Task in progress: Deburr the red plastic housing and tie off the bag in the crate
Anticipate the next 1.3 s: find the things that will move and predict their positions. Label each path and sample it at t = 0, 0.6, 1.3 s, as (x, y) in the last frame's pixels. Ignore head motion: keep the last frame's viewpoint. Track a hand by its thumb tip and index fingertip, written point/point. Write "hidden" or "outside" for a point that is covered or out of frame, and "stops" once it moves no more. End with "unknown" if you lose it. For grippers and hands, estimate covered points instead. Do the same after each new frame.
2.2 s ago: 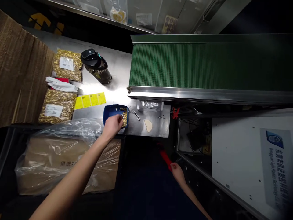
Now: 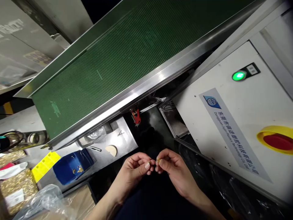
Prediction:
small brass inserts: (155, 163) (132, 188) (128, 201)
left hand: (151, 165)/(151, 163) (128, 193)/(129, 185) (125, 203)/(125, 203)
right hand: (158, 162)/(157, 162) (136, 187)/(136, 183) (133, 198)/(133, 196)

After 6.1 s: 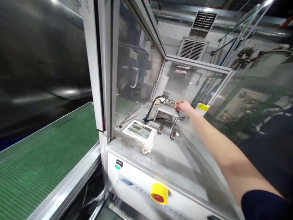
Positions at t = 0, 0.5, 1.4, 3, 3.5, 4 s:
right hand: (174, 101)/(175, 102) (194, 129)/(191, 131) outside unknown

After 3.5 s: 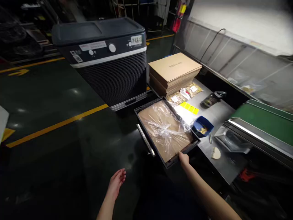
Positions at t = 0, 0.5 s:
black crate with tied clear bag: (166, 130) (163, 124)
left hand: (124, 170)/(125, 169) (135, 107)/(135, 106)

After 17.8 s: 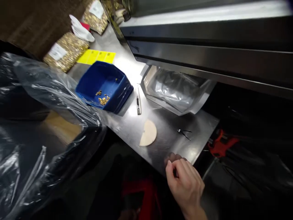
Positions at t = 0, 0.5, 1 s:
right hand: (170, 164)/(173, 176) (165, 160)/(167, 170) (168, 162)/(172, 172)

